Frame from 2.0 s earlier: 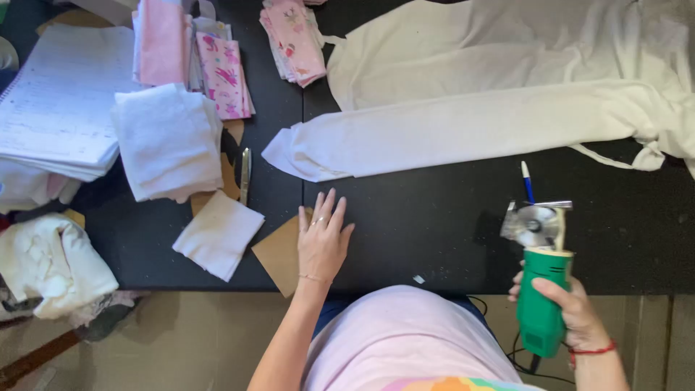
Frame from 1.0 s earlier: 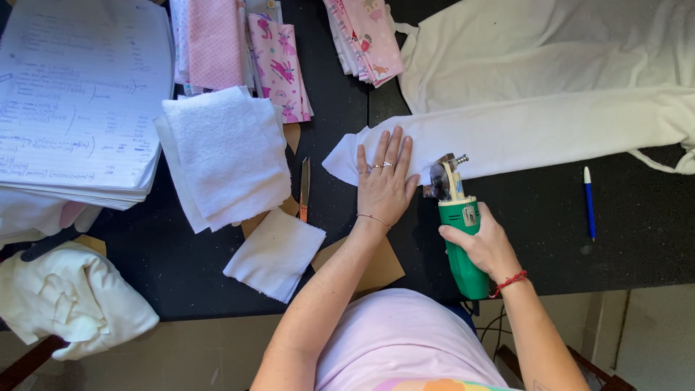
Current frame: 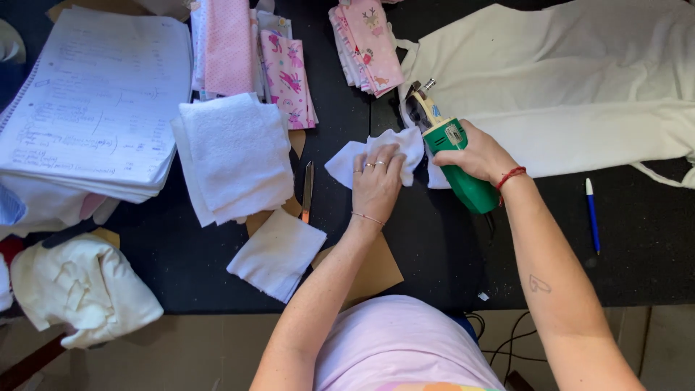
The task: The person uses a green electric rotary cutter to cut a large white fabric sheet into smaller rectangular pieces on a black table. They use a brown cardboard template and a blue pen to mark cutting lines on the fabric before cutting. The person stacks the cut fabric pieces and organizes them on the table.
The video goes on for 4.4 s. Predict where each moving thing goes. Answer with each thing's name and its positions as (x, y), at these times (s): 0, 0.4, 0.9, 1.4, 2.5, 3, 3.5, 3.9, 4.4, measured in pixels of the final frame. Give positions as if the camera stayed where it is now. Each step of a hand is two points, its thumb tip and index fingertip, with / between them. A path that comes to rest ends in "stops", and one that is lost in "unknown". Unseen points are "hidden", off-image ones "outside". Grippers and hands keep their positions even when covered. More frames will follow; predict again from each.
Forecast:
green electric rotary cutter: (452, 152) (458, 179) (456, 198) (506, 270) (553, 237) (552, 200) (550, 152) (571, 120) (554, 101)
pointed white fabric scrap: (369, 154) (359, 169) (361, 215) (260, 327) hidden hidden hidden hidden hidden
left hand: (397, 164)/(404, 157) (369, 186)/(374, 183) (342, 245)/(345, 232) (256, 330)/(248, 327) (491, 198)/(501, 171) (492, 195)/(497, 179) (484, 180)/(483, 175) (484, 171)/(479, 178) (484, 172)/(480, 178)
right hand: (428, 163)/(446, 139) (437, 193)/(447, 162) (437, 204)/(441, 165) (496, 269)/(500, 241) (523, 239)/(539, 225) (513, 206)/(532, 195) (505, 165)/(525, 155) (575, 145)/(555, 118) (565, 128)/(539, 105)

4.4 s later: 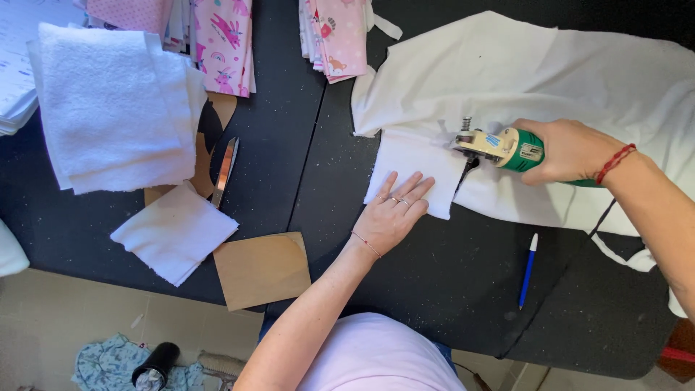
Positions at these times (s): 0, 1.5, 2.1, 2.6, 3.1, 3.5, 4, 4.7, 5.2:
green electric rotary cutter: (521, 150) (479, 254) (476, 284) (483, 292) stops
white fabric rectangle: (175, 234) (175, 234) (161, 224) (162, 223) (123, 250) (85, 300) (137, 243) (132, 246) (130, 247)
folded white fabric square: (416, 174) (370, 252) (370, 252) (369, 251) (378, 256) (359, 269) (214, 255) (217, 232) (218, 233)
left hand: (426, 204)/(419, 210) (266, 269)/(274, 270) (196, 254)/(179, 255) (189, 257)/(184, 254) (26, 235)/(35, 235) outside/(5, 280) (102, 269)/(83, 269) (94, 267)/(82, 270) (89, 263)/(77, 264)
right hand: (527, 180)/(511, 144) (452, 279)/(487, 249) (440, 299)/(489, 301) (379, 252)/(397, 231) (379, 270)/(402, 286) (356, 275)/(374, 266) (209, 266)/(226, 242) (234, 248)/(234, 223) (234, 249)/(230, 222)

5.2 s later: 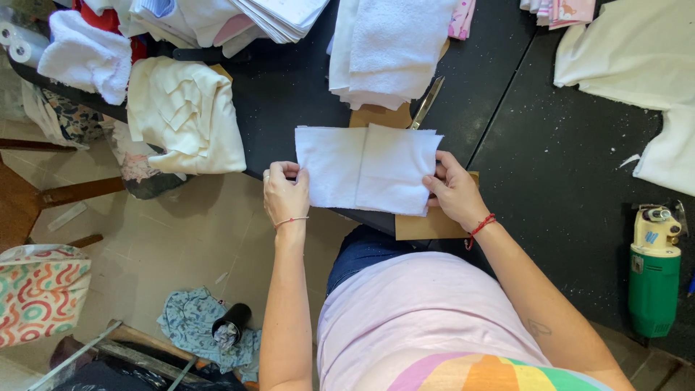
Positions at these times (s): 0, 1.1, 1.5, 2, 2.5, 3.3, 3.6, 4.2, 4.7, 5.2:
green electric rotary cutter: (655, 269) (655, 269) (655, 269) (655, 269) (655, 269) (651, 261) (631, 265) outside outside outside
large white fabric sheet: (646, 71) (646, 71) (646, 71) (646, 71) (646, 71) (646, 71) outside outside outside outside
white fabric rectangle: (335, 166) (376, 167) stops
folded white fabric square: (397, 169) (395, 172) (432, 128) (367, 53) (364, 54) (338, 53) stops
folded pink animal-print fabric: (565, 12) (565, 12) (565, 12) outside outside outside stops
left hand: (304, 173)/(295, 173) (387, 169)/(365, 161) (440, 101)/(429, 87) (370, 14)/outside (370, 26)/outside (635, 180)/(649, 164) outside/(671, 125) (685, 147)/outside outside outside
right hand: (427, 178)/(425, 155) (428, 178)/(430, 146) (489, 148)/(482, 131) outside outside (659, 269)/outside (647, 282)/outside outside outside outside

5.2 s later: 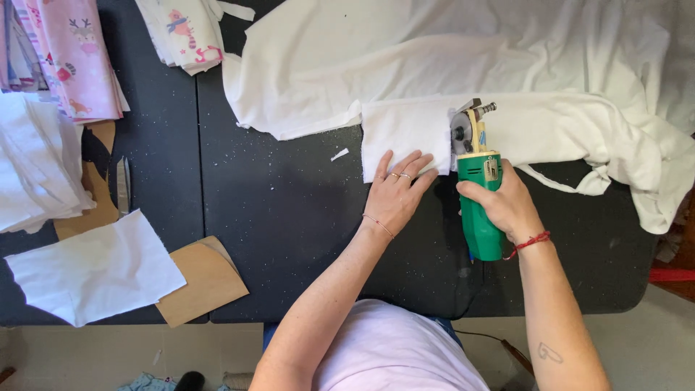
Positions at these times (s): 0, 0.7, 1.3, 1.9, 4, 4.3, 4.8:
green electric rotary cutter: (479, 182) (521, 129) (507, 99) (467, 94) (525, 251) (484, 290) (484, 290)
folded white fabric square: hidden (410, 143) (412, 154) (413, 158) (399, 205) (395, 214) (272, 230)
left hand: (425, 179)/(435, 171) (419, 163)/(427, 166) (420, 175)/(433, 165) (418, 175)/(432, 167) (32, 303)/outside (40, 329)/(8, 318) (23, 319)/outside
right hand: (453, 187)/(480, 173) (520, 156)/(513, 121) (528, 129)/(503, 97) (491, 119)/(461, 93) (502, 256)/(533, 274) (386, 229)/(406, 202) (172, 276)/(183, 254)

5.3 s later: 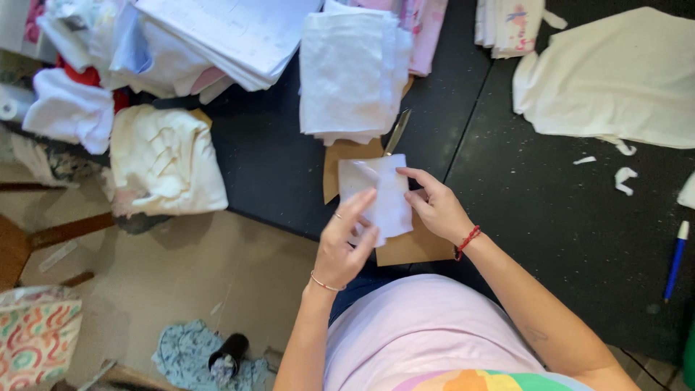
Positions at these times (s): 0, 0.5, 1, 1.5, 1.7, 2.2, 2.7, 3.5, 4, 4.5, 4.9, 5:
green electric rotary cutter: (690, 353) (690, 353) (690, 353) (690, 353) (690, 353) (690, 353) (690, 353) outside outside outside stops
large white fabric sheet: (619, 81) (619, 81) (619, 81) (619, 81) (619, 81) (619, 81) (619, 81) (619, 81) (619, 81) outside outside outside
white fabric rectangle: (369, 201) (373, 203) (369, 199) (393, 155) (345, 82) (328, 82) stops
folded white fabric square: (380, 195) (374, 207) (369, 205) (395, 165) (343, 92) hidden hidden hidden hidden hidden hidden hidden
folded white fabric with colorful print: (511, 26) (510, 7) outside (422, 18) stops
folded pale pink fabric: hidden hidden hidden outside outside outside outside (509, 10) stops
left hand: (374, 229)/(375, 193) (356, 203)/(338, 197) (361, 204)/(348, 207) (363, 149)/(362, 113) (335, 68)/(306, 29) (335, 102)/(295, 49) (337, 169)/(318, 139) (656, 157)/(660, 148) outside outside outside outside
right hand: (412, 195)/(403, 174) (511, 22)/(541, 11) outside (430, 89)/(427, 73) (466, 147)/(461, 131) (479, 73)/(489, 51) outside outside outside outside outside outside

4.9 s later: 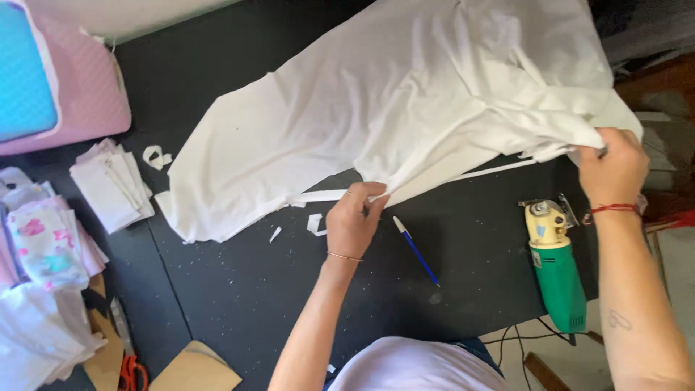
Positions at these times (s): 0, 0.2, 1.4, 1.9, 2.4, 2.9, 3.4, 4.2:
large white fabric sheet: (418, 109) (396, 117) (306, 149) (314, 130) (279, 255) (355, 209) (343, 206) (326, 191)
left hand: (385, 196)/(381, 190) (380, 198)/(377, 192) (152, 248)/(160, 229) outside/(2, 352) outside/(245, 376) outside (160, 377)/(179, 351) (221, 307)/(217, 302)
right hand: (586, 141)/(592, 135) (592, 137)/(596, 130) (474, 143)/(469, 128) unknown

